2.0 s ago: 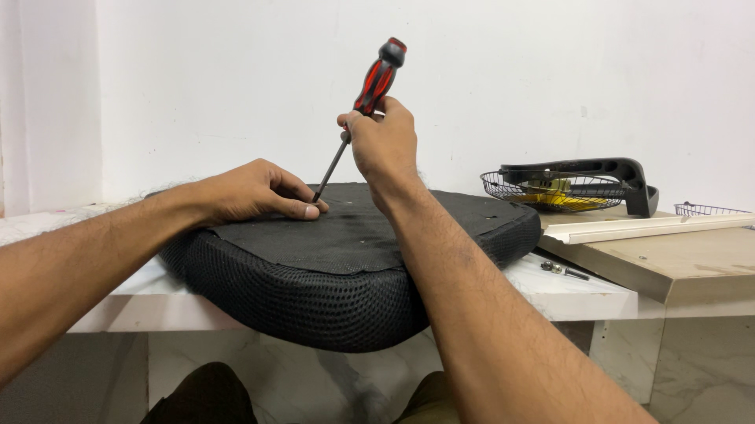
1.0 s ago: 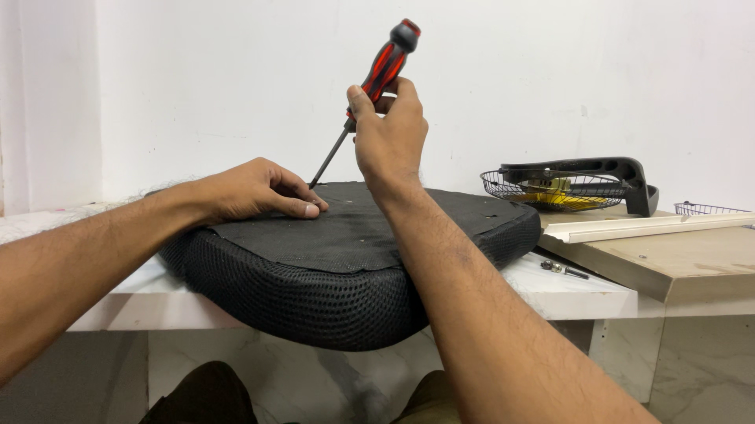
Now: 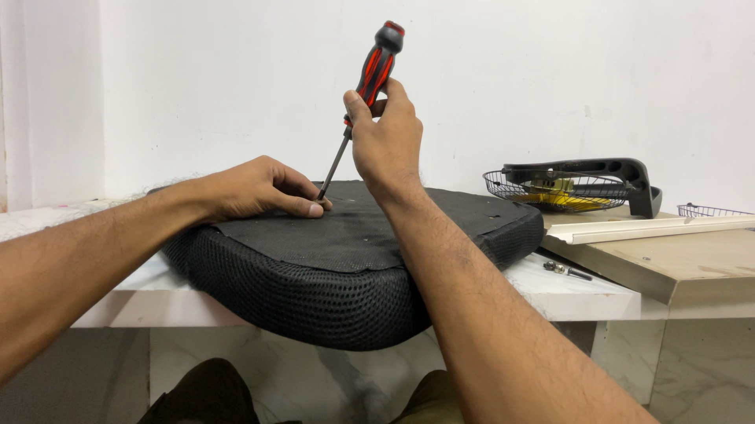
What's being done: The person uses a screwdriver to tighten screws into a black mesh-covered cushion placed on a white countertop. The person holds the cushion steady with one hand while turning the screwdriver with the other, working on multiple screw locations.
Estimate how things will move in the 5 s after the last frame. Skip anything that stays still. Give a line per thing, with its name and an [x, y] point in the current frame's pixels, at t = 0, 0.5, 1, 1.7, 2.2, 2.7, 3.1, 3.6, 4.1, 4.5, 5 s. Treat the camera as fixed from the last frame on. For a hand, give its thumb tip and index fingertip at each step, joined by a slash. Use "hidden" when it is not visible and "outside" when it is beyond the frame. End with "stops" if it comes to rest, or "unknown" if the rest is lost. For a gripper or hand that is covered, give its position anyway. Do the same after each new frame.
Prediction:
red and black screwdriver: [361, 104] [364, 105] [358, 101] [358, 102] [376, 89] [359, 100] [358, 99] [356, 100] [336, 97] stops
right hand: [351, 96]/[369, 88] [350, 102]/[369, 99] [350, 107]/[370, 88] [345, 105]/[364, 94] [364, 90]/[390, 77] [347, 95]/[374, 79] [346, 96]/[373, 80] [344, 98]/[370, 82] [323, 89]/[348, 73] [324, 91]/[345, 85] [325, 98]/[344, 92]

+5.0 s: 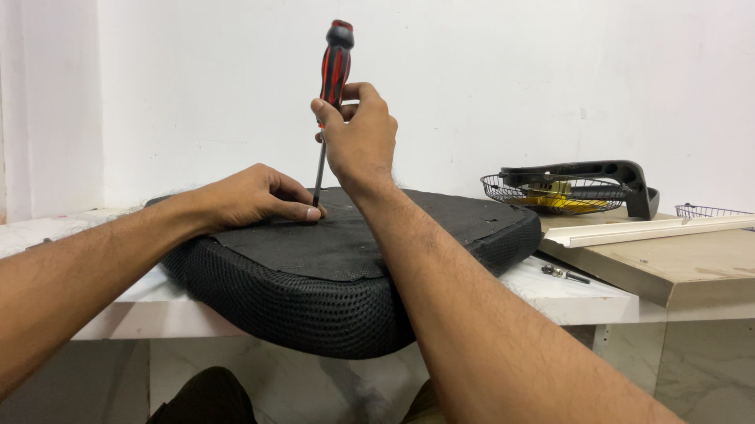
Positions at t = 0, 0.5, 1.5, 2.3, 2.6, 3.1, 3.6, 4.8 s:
left hand: [314, 216]/[315, 213] [315, 216]/[314, 213] [314, 216]/[317, 212] [322, 155]/[334, 159] [325, 151]/[330, 160] [321, 149]/[314, 154] [336, 169]/[318, 171] [325, 175]/[322, 174]
right hand: [319, 105]/[338, 98] [322, 113]/[341, 103] [328, 117]/[343, 97] [309, 112]/[341, 82] [30, 201]/[134, 232] [318, 78]/[340, 70] [327, 102]/[325, 106] [332, 104]/[336, 112]

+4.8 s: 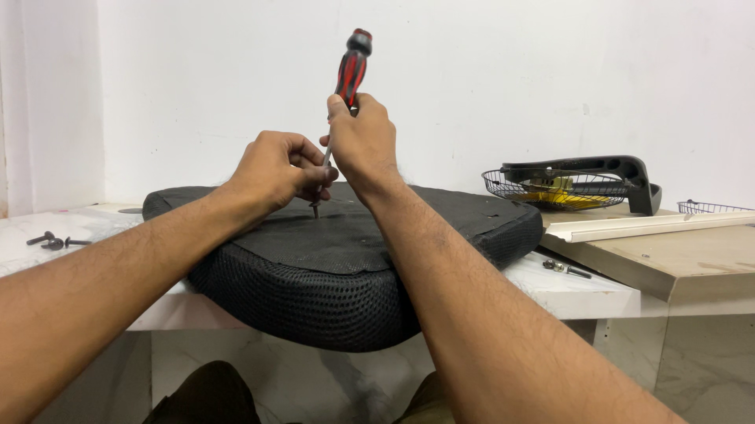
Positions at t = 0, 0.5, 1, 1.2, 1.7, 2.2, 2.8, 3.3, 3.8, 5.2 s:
red and black screwdriver: [340, 112] [337, 109] [316, 112] [317, 113] [333, 111] [339, 114] [329, 110] [339, 113] [335, 115] [331, 115]
right hand: [335, 102]/[338, 110] [328, 104]/[350, 94] [450, 80]/[394, 105] [365, 113]/[365, 114] [322, 118]/[346, 108] [333, 122]/[349, 110] [325, 112]/[335, 93] [326, 123]/[344, 116] [328, 110]/[325, 104] [326, 114]/[324, 106]

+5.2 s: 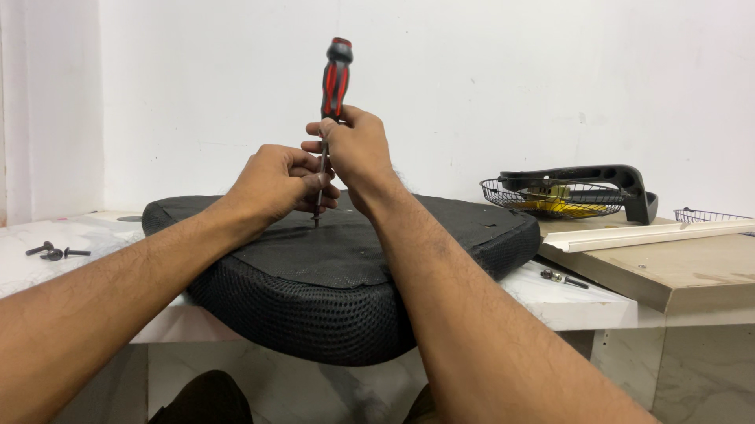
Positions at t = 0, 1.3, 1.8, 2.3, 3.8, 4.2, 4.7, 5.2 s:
red and black screwdriver: [329, 119] [339, 127] [323, 122] [344, 132] [331, 125] [334, 126] [327, 123] [333, 124]
right hand: [324, 119]/[323, 110] [323, 124]/[327, 127] [315, 129]/[328, 126] [331, 118]/[337, 127] [319, 136]/[340, 130] [319, 133]/[326, 143] [320, 121]/[316, 121] [322, 133]/[333, 135]

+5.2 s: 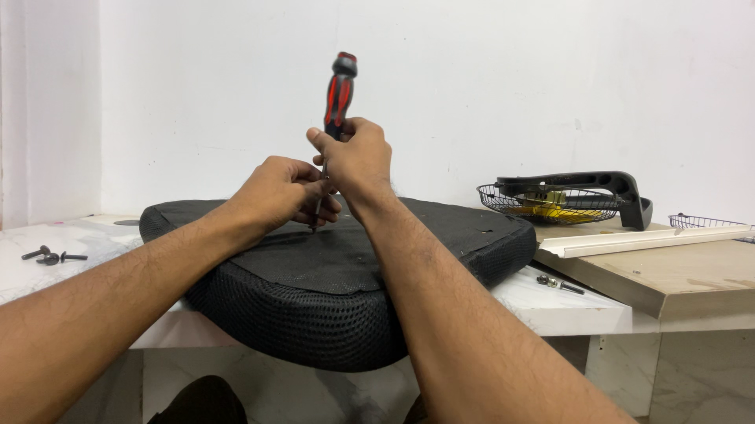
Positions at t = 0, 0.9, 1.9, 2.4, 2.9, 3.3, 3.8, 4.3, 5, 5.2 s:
red and black screwdriver: [332, 131] [327, 130] [334, 134] [322, 130] [336, 135] [319, 131] [330, 134] [324, 131] [332, 132] [316, 129]
right hand: [321, 139]/[331, 141] [321, 142]/[336, 135] [319, 141]/[335, 140] [312, 139]/[324, 133] [321, 131]/[325, 135] [315, 139]/[322, 130] [316, 136]/[322, 137] [317, 143]/[331, 138] [316, 139]/[328, 142] [311, 138]/[321, 131]

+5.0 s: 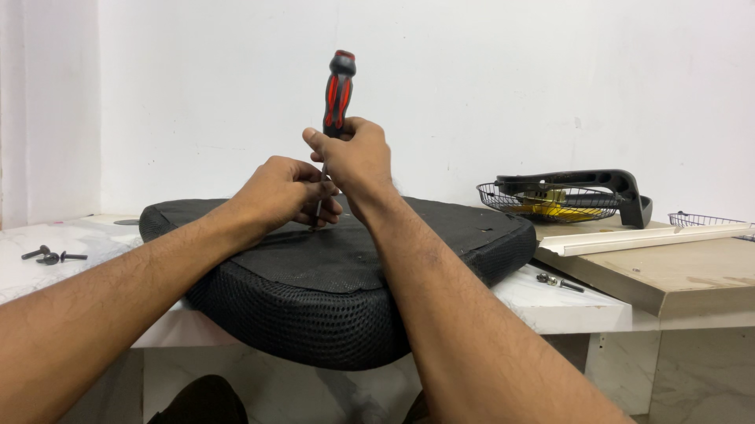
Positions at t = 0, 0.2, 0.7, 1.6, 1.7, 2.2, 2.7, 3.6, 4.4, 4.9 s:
red and black screwdriver: [332, 131] [316, 127] [339, 134] [324, 130] [335, 134] [330, 131] [338, 135] [332, 133] [343, 139] [328, 129]

